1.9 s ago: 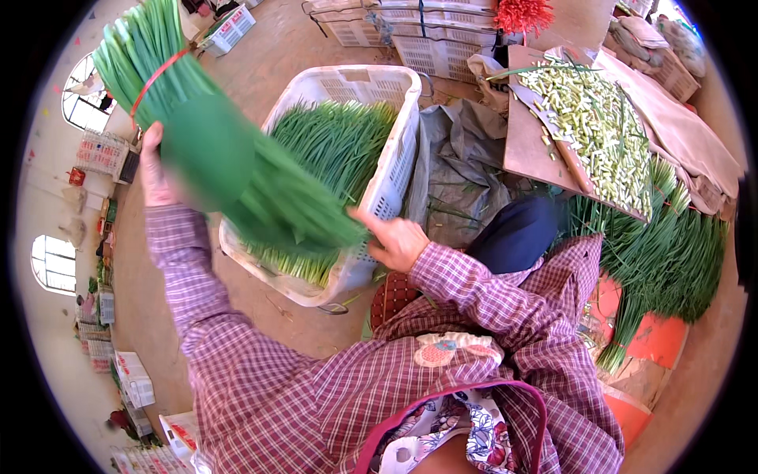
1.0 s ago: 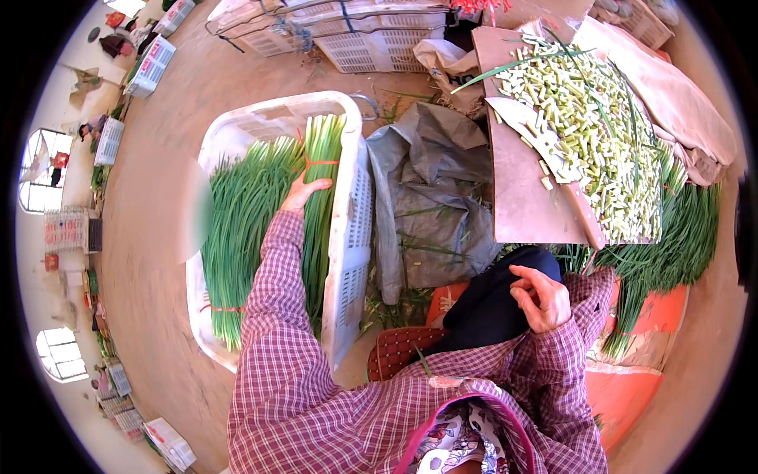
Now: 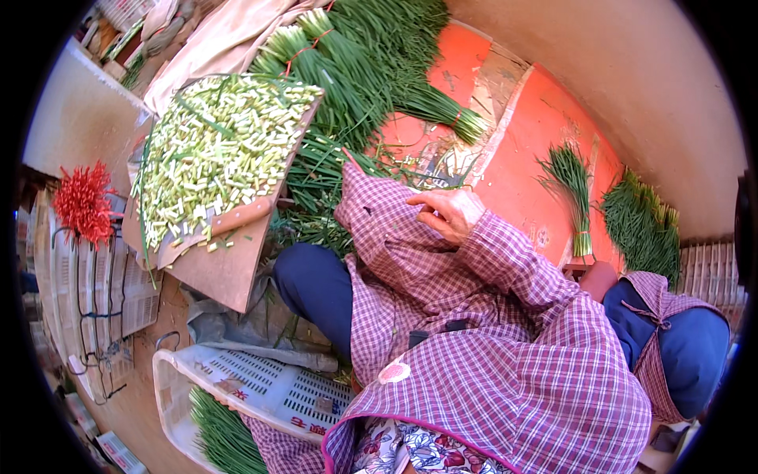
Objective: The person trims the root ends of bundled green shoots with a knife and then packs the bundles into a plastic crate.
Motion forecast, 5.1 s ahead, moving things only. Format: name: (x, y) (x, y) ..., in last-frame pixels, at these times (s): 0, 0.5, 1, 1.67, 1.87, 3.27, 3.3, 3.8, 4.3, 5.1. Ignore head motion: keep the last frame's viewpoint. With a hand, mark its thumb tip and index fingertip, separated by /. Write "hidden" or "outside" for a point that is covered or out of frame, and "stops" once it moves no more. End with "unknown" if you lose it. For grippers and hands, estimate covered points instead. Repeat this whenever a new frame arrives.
green shoot bundle with long-tailed red tie: (324, 83) (324, 83) (324, 83) (324, 83) (310, 81) (117, 371) (134, 362) (190, 331) (202, 311) (187, 340)
knife with wooden handle: (211, 230) (211, 230) (211, 230) (211, 230) (211, 230) (211, 230) (211, 230) (194, 216) (198, 225) (205, 209)
left hand: (233, 365)/(198, 370) (247, 385)/(208, 393) (295, 421)/(257, 434) (320, 433)/(287, 449) (326, 438)/(294, 455) (104, 331)/(65, 285) (119, 324)/(79, 278) (199, 314)/(166, 267) (209, 273)/(167, 236) (220, 249)/(177, 242)
right hand: (421, 214)/(411, 199) (457, 161)/(462, 137) (452, 142)/(461, 112) (321, 81)/(341, 59) (294, 87)/(316, 59) (205, 204)/(198, 183) (210, 192)/(207, 174) (225, 213)/(217, 198) (256, 241)/(252, 220) (275, 228)/(267, 208)

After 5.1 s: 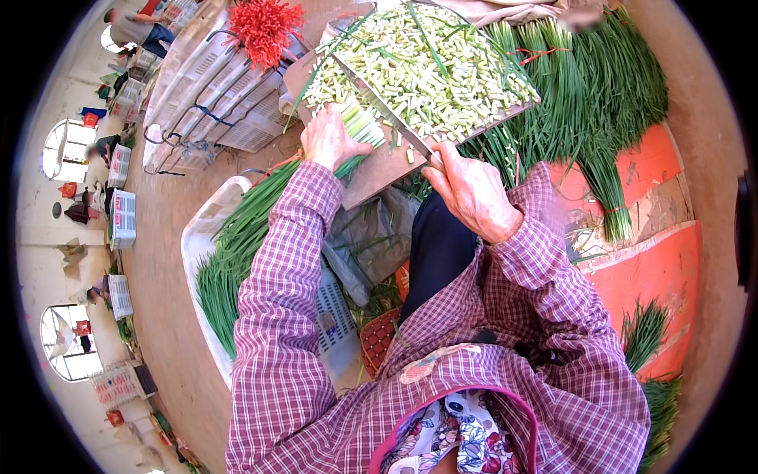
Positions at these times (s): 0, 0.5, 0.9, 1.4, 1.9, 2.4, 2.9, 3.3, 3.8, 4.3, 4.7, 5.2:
green shoot bundle with long-tailed red tie: (282, 190) (276, 195) (274, 196) (275, 198) (279, 196) (293, 166) (320, 163) (322, 175) (321, 178) (323, 179) (301, 194) (302, 226)
knife with wooden handle: (388, 113) (384, 128) (383, 126) (373, 114) (384, 126) (365, 123) (374, 101) (372, 115) (355, 128) (358, 132) (340, 118) (359, 124)
left hand: (367, 148)/(336, 115) (366, 148)/(335, 115) (366, 146)/(338, 115) (369, 147)/(343, 113) (368, 148)/(341, 115) (352, 143)/(328, 107) (347, 156)/(327, 115) (346, 161)/(327, 124) (345, 163)/(321, 126) (348, 163)/(326, 129) (318, 180)/(303, 137) (374, 368)/(376, 326)
right hand: (431, 172)/(438, 153) (424, 179)/(432, 161) (420, 170)/(433, 157) (394, 139)/(408, 133) (405, 152)/(420, 147) (381, 127)/(387, 120) (386, 118)/(396, 108) (391, 140)/(402, 127) (375, 150)/(385, 142) (374, 148)/(382, 138) (355, 124)/(368, 108) (328, 246)/(305, 237)

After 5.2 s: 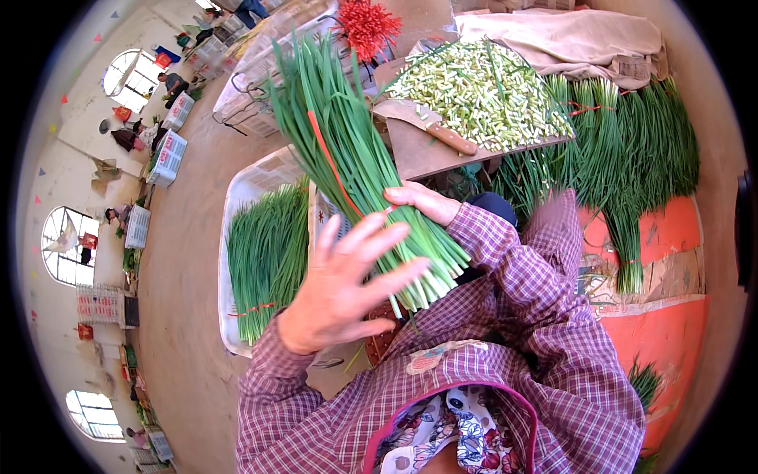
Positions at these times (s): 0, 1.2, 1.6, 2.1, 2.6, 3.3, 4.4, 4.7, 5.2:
green shoot bundle with long-tailed red tie: (361, 178) (318, 224) (327, 228) (329, 234) (339, 250) (349, 253) (343, 221) (346, 223) (346, 234)
left hand: (385, 314)/(406, 259) (315, 256)/(311, 232) (325, 262)/(319, 238) (330, 269)/(323, 242) (326, 248)/(330, 234) (348, 273)/(342, 245) (360, 254)/(341, 220) (354, 256)/(339, 219) (345, 260)/(329, 224)
right hand: (382, 192)/(358, 192) (381, 188)/(397, 154) (359, 196)/(362, 195) (355, 219)/(365, 213) (363, 211)/(375, 205) (376, 250)/(373, 243) (335, 204)/(350, 197) (340, 199)/(350, 198) (423, 114)/(427, 94)

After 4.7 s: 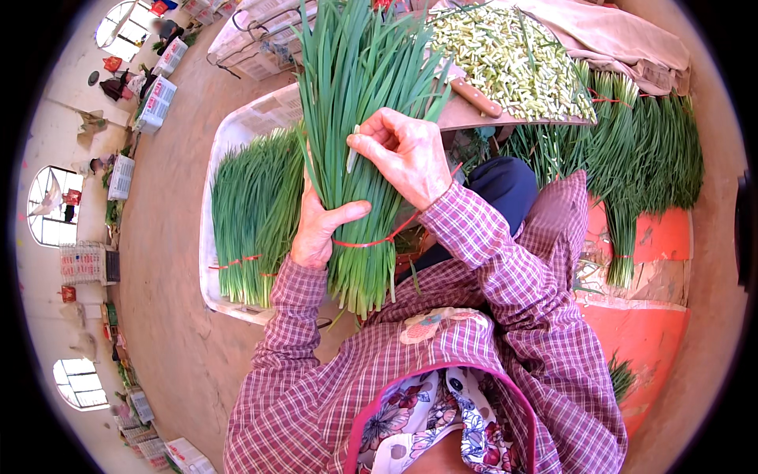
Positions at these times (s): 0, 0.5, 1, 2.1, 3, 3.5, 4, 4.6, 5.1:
green shoot bundle with long-tailed red tie: (358, 168) (353, 181) (337, 197) (324, 180) (370, 168) (298, 150) (295, 150) (279, 162) (254, 163)
left hand: (364, 206)/(348, 164) (351, 209)/(334, 169) (314, 215)/(324, 200) (296, 192)/(297, 180) (319, 137)/(380, 138) (257, 143)/(309, 114) (250, 150)/(291, 115) (232, 167)/(254, 125) (216, 165)/(241, 130)
right hand: (359, 139)/(369, 140) (469, 63)/(475, 43) (393, 207)/(406, 191) (430, 141)/(439, 105) (412, 159)/(368, 168) (372, 175)/(375, 166) (411, 138)/(404, 137) (388, 175)/(390, 164) (496, 156)/(495, 150)

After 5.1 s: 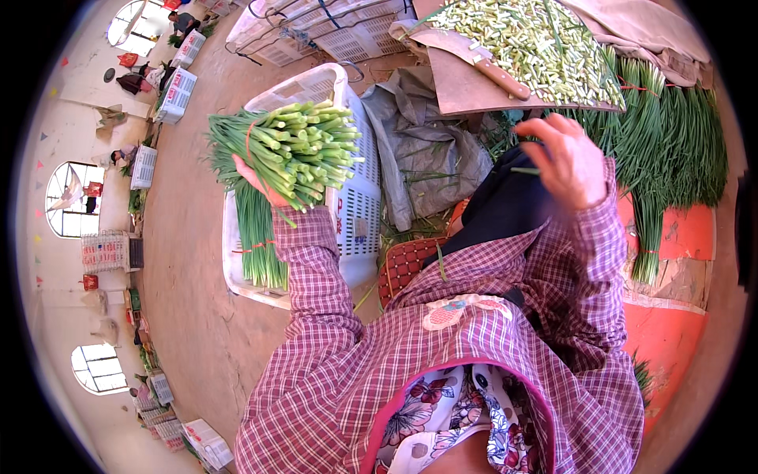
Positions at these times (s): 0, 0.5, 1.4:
green shoot bundle with long-tailed red tie: (278, 148) (310, 140) (350, 103)
left hand: (239, 150)/(264, 115) (263, 142)/(288, 109) (337, 141)/(340, 125)
right hand: (523, 140)/(522, 134) (386, 142)/(396, 134) (358, 89)/(379, 58)

